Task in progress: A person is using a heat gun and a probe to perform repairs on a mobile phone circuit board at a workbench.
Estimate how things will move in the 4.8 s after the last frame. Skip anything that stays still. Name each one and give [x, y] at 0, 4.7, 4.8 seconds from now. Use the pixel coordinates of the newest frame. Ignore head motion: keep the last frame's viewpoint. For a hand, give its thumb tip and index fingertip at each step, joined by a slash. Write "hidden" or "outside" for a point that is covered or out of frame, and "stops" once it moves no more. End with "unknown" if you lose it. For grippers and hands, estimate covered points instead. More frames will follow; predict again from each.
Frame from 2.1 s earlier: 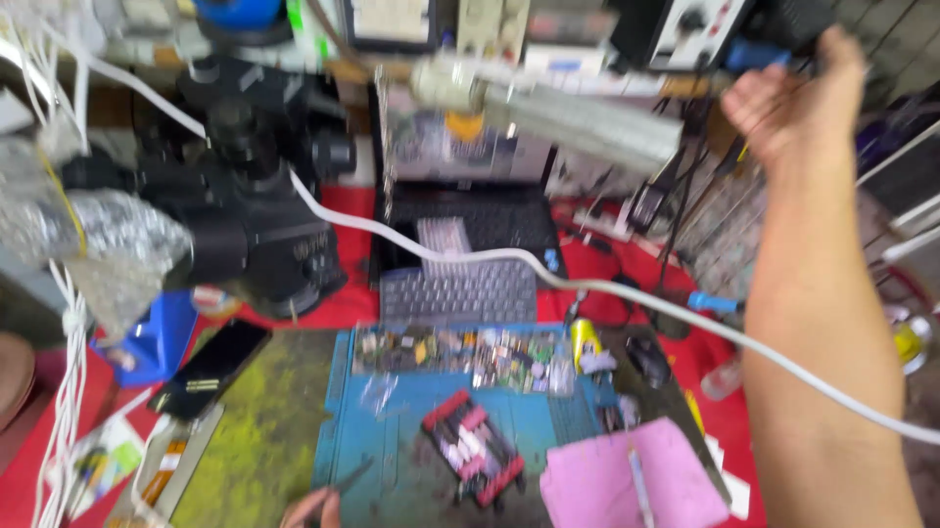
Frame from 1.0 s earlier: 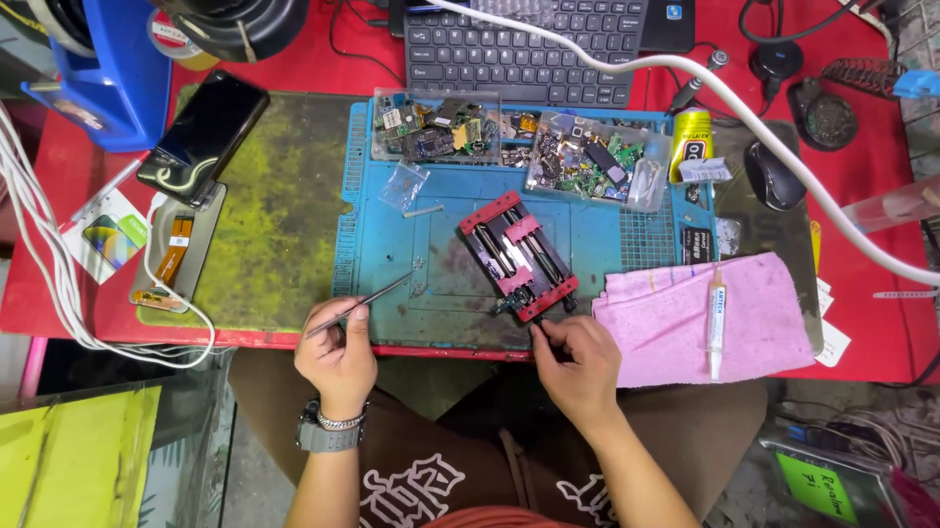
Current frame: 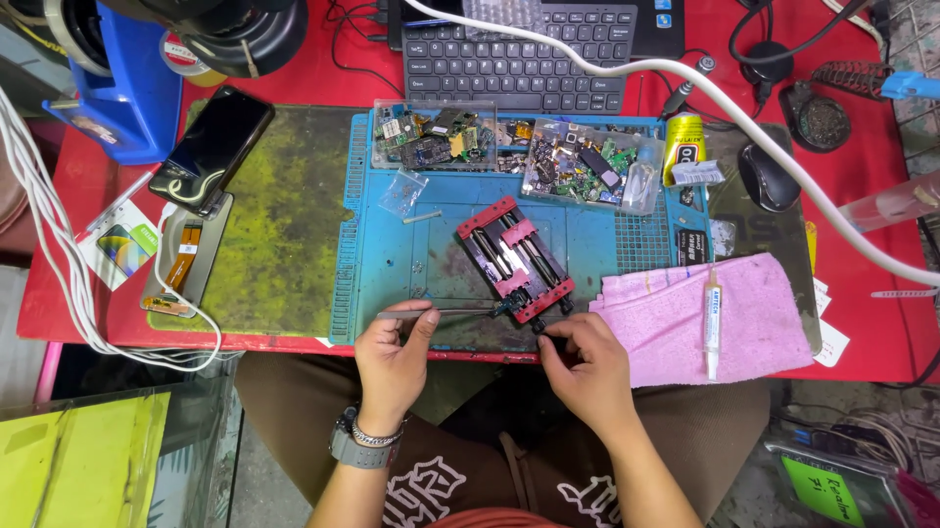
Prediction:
left hand: [433, 313]/[428, 303] [277, 486]/[253, 484] [233, 466]/[203, 464]

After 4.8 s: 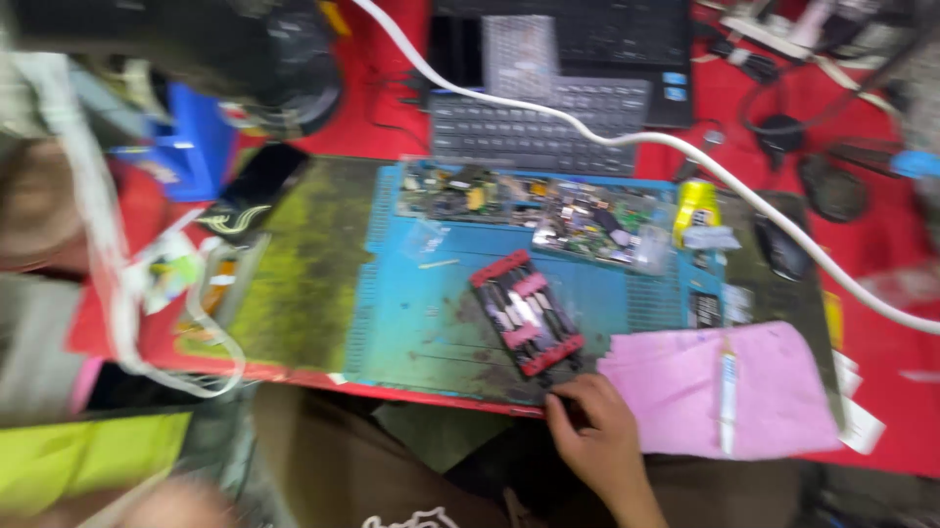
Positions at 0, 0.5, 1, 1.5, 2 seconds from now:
metal tweezers: hidden [275, 422] [273, 397] [573, 444] [589, 425]
left hand: [235, 484]/[209, 480] [262, 442]/[246, 440] [251, 413]/[245, 401] [578, 450]/[577, 441] [580, 434]/[584, 428]
right hand: [551, 396]/[552, 394] [551, 402]/[551, 396] [551, 402]/[551, 396] [636, 463]/[638, 467] [650, 429]/[661, 391]

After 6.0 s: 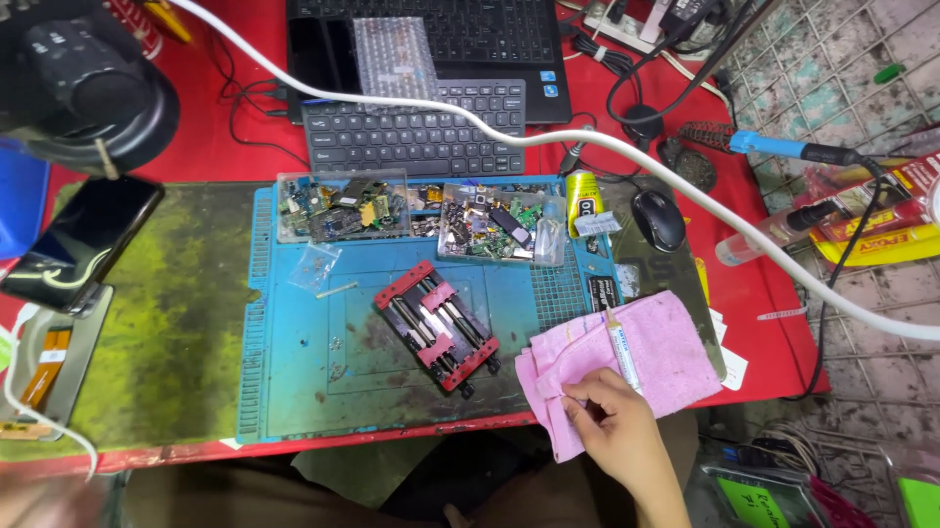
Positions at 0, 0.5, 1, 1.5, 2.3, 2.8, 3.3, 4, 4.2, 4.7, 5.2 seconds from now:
small green circuit board: hidden hidden hidden hidden [496, 237] [495, 238] [487, 257] [492, 308] [492, 308] [500, 308] [504, 306]
flat black phone component: [508, 224] [508, 224] [514, 222] [495, 212] [478, 199] stops
left hand: [118, 480]/[125, 423] [227, 367]/[225, 365] [237, 363]/[233, 368] stops
right hand: [565, 403]/[560, 399] [567, 350]/[567, 345] [527, 240]/[534, 226] [506, 222]/[512, 217] [498, 237]/[495, 233] [510, 243]/[503, 230] [509, 265]/[502, 255] [519, 290]/[513, 287] [519, 305]/[502, 290] [509, 312]/[499, 302] [513, 316]/[506, 301]

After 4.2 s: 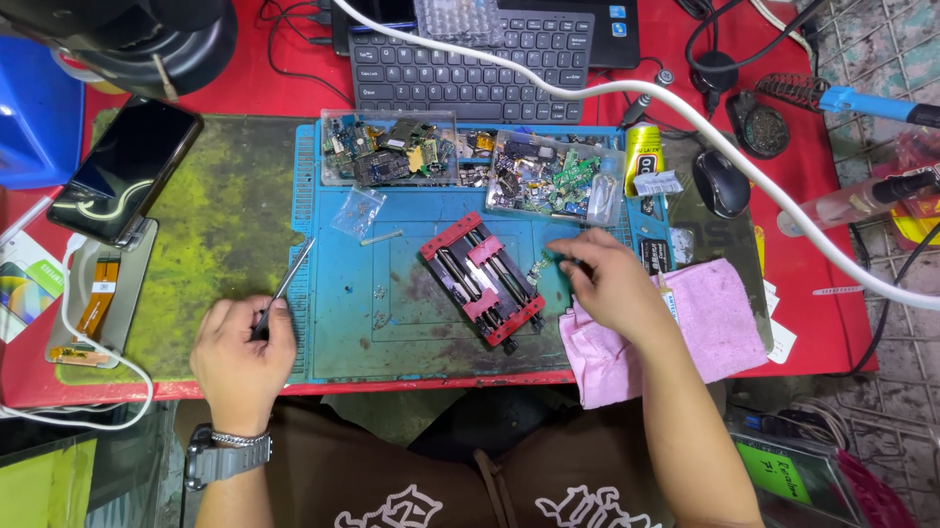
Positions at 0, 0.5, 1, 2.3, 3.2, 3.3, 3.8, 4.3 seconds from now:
metal tweezers: [289, 276] [290, 275] [289, 276] [286, 272] [281, 284] [278, 294] stops
small green circuit board: [540, 264] [545, 267] [549, 265] [564, 385] [494, 322] [486, 331] [482, 334] [478, 328]
left hand: [274, 303]/[272, 309] [274, 301]/[271, 307] [274, 301]/[271, 308] [281, 307]/[279, 311] [283, 319]/[286, 327] [379, 358]/[383, 353] [472, 351]/[467, 337] [469, 345]/[462, 335]
right hand: [566, 265]/[549, 249] [553, 272]/[543, 261] [557, 276]/[551, 260] [584, 397]/[595, 396] [514, 320]/[509, 303] [505, 326]/[502, 308] [504, 332]/[502, 313] [506, 349]/[507, 338]

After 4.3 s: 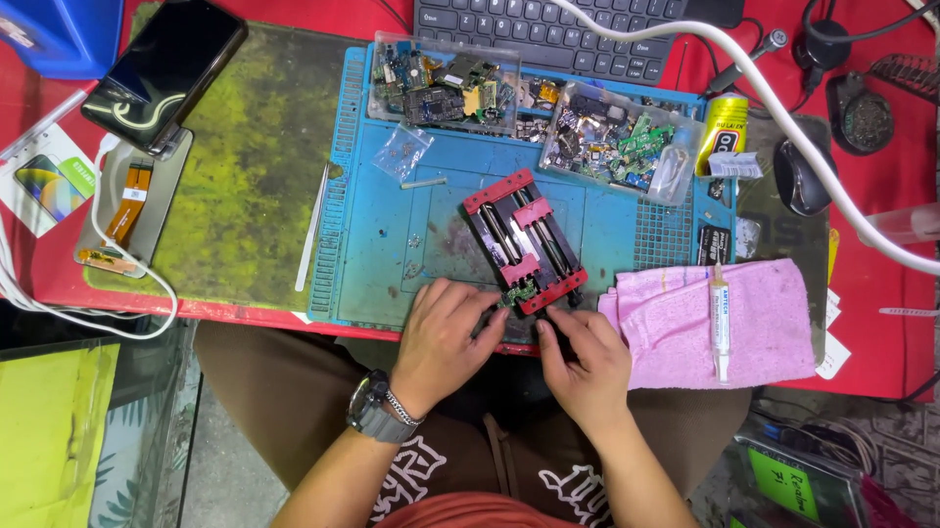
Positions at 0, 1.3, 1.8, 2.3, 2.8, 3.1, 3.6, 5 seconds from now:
right hand: [541, 321]/[544, 310] [542, 325]/[542, 318] [542, 324]/[538, 320] [539, 324]/[540, 316] [548, 321]/[554, 313] [563, 318]/[580, 297] [558, 319]/[582, 286] [547, 321]/[579, 288]

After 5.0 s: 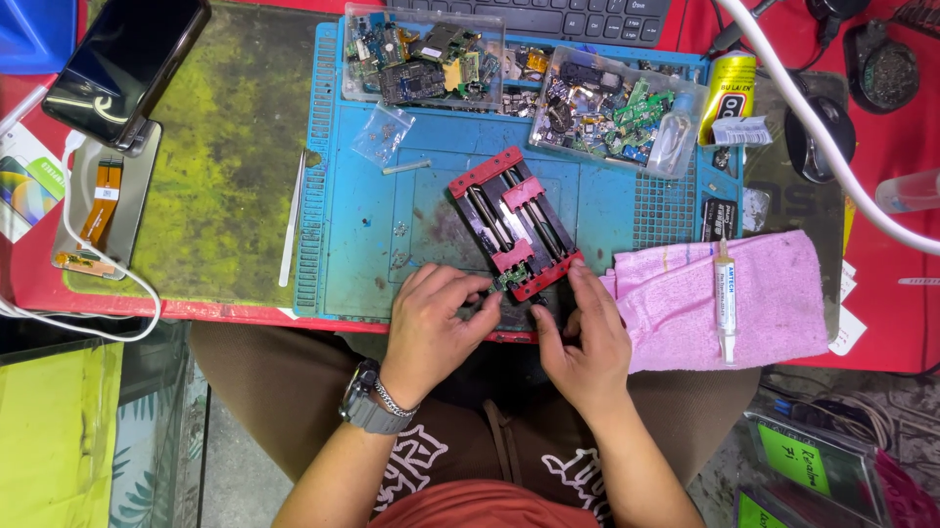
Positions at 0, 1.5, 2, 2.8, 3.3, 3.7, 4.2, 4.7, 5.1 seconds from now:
right hand: [541, 307]/[572, 272] [535, 302]/[546, 297] [539, 303]/[546, 300] [533, 303]/[545, 295] [538, 304]/[547, 298] [538, 304]/[547, 298] [532, 303]/[539, 299] [539, 305]/[555, 295] [547, 303]/[564, 286]

